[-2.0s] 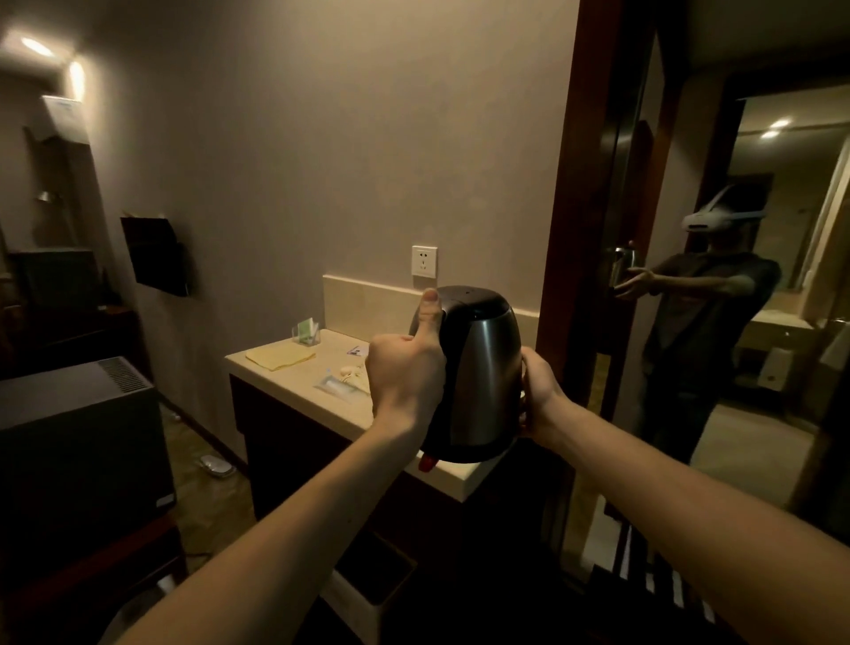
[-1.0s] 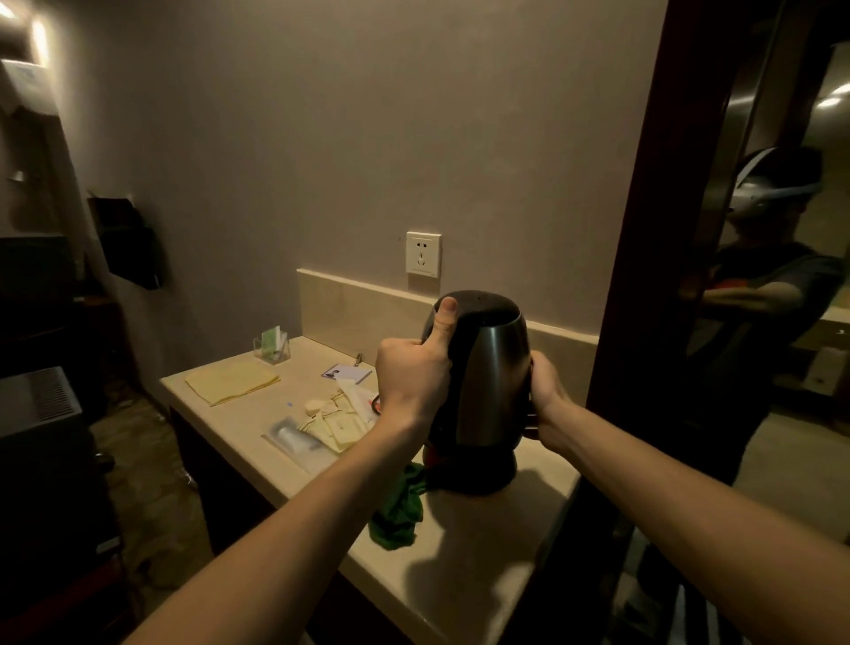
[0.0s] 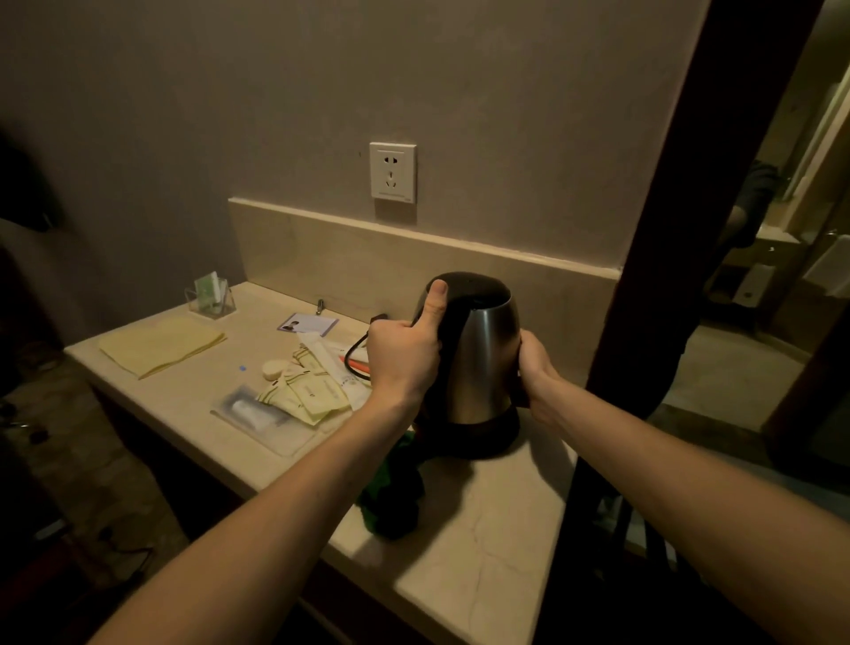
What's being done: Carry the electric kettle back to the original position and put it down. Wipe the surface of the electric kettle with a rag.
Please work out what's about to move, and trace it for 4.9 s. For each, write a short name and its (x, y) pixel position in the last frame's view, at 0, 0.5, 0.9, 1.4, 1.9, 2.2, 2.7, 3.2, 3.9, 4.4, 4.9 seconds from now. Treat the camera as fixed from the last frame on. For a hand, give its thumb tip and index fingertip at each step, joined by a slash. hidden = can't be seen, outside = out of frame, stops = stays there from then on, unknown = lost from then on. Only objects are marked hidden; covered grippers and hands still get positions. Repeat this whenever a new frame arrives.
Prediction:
green rag: (392, 491) (392, 491) (392, 491) (392, 491) (392, 491) (392, 491) (374, 477) (385, 482) (446, 406) (456, 361) (477, 338)
left hand: (444, 279)/(440, 358) (447, 280)/(440, 346) (448, 281)/(444, 347) (457, 291)/(444, 363) (452, 296)/(444, 361) (442, 292)/(426, 353) (435, 291)/(424, 346) (431, 294)/(416, 348) (436, 289)/(434, 336) (436, 289)/(425, 342) (436, 288)/(415, 342)
right hand: (512, 332)/(495, 348) (515, 332)/(499, 346) (517, 328)/(499, 347) (525, 340)/(503, 358) (529, 347)/(507, 363) (531, 367)/(525, 383) (372, 442)/(379, 425) (356, 460)/(371, 440) (455, 370)/(459, 357) (461, 339)/(460, 317) (488, 281)/(468, 260)

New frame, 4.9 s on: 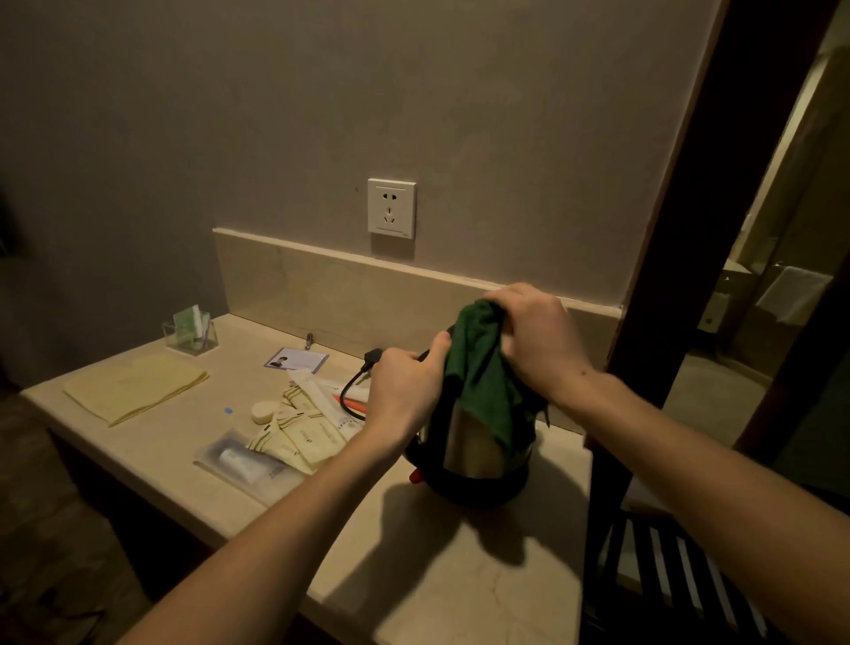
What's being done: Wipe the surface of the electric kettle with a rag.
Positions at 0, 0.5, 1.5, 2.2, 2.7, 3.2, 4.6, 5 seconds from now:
green rag: (486, 379) (476, 397) (496, 426) (494, 400) (493, 491) (496, 419) (543, 466) (546, 449)
left hand: (448, 330)/(429, 387) (445, 330)/(431, 388) (433, 325)/(430, 351) (429, 325)/(431, 347) (425, 319)/(426, 344) (428, 314)/(428, 344) (436, 310)/(433, 336) (440, 310)/(435, 334)
right hand: (500, 323)/(479, 300) (470, 371)/(465, 333) (504, 402)/(490, 374) (513, 364)/(509, 328) (500, 477)/(518, 444) (519, 382)/(529, 370) (555, 422)/(548, 412) (557, 412)/(557, 405)

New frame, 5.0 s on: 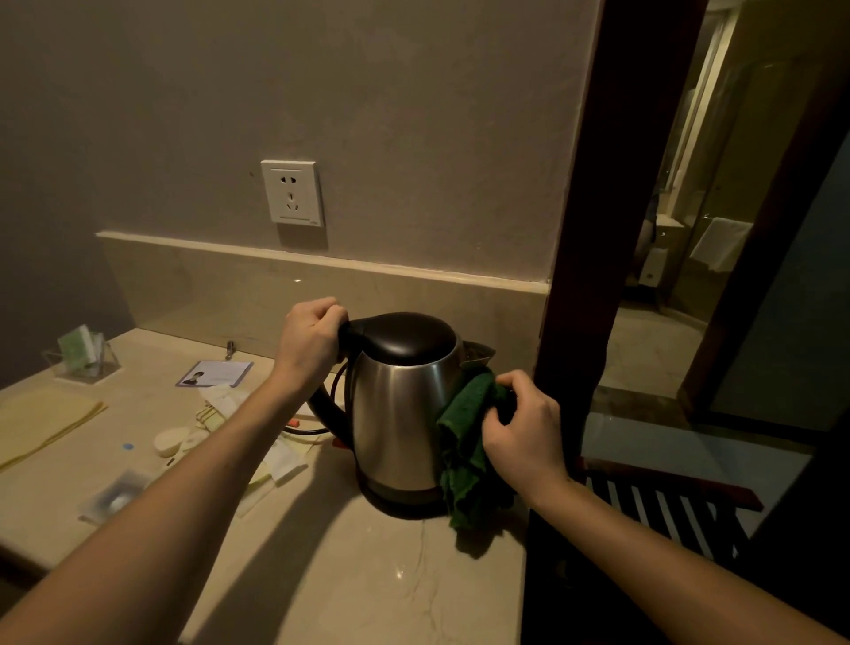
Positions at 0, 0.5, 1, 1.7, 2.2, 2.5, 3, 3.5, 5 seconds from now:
green rag: (473, 448) (488, 434) (487, 450) (486, 396) (472, 353) (469, 349) (501, 448) (461, 477) (409, 467)
left hand: (349, 306)/(345, 334) (344, 307)/(349, 342) (358, 300)/(354, 326) (373, 295)/(375, 315) (374, 294)/(378, 314) (380, 292)/(378, 312) (377, 293)/(368, 316) (370, 294)/(364, 320) (333, 308)/(341, 346)
right hand: (488, 402)/(486, 395) (497, 383)/(478, 366) (491, 406)/(479, 397) (481, 366)/(467, 355) (458, 340)/(438, 318) (432, 326)/(420, 332) (480, 406)/(470, 399) (466, 450)/(479, 433) (403, 470)/(388, 451)

